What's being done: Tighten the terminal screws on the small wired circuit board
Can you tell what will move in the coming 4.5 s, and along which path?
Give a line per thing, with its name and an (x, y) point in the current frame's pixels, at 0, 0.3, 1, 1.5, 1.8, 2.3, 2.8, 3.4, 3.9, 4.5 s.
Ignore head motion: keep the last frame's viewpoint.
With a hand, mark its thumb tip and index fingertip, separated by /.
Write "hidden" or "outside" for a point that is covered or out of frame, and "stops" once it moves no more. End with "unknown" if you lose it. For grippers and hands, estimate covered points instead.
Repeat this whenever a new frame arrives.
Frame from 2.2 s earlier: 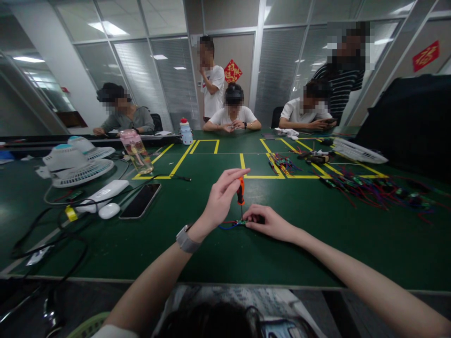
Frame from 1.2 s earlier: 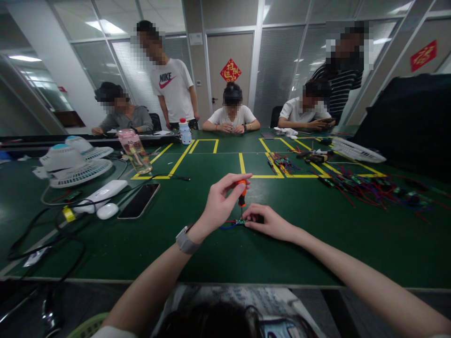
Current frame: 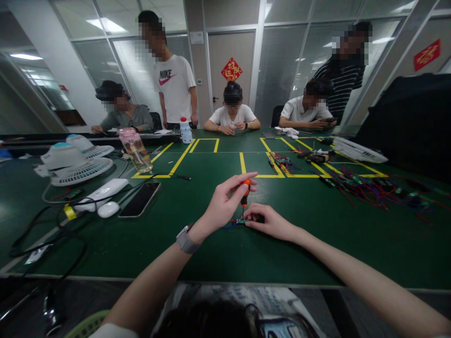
left hand: (248, 186)/(258, 176) (245, 185)/(258, 173) (249, 188)/(253, 181) (243, 183)/(248, 181) (247, 185)/(253, 179) (247, 185)/(250, 179) (240, 182)/(250, 168) (245, 185)/(252, 172) (245, 186)/(254, 178) (248, 188)/(254, 179)

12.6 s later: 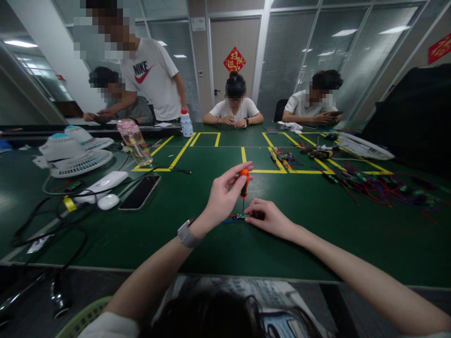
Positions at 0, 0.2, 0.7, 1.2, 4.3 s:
right hand: (245, 219)/(243, 218) (246, 220)/(243, 218) (246, 219)/(243, 218) (246, 220)/(243, 218) (273, 196)/(263, 182)

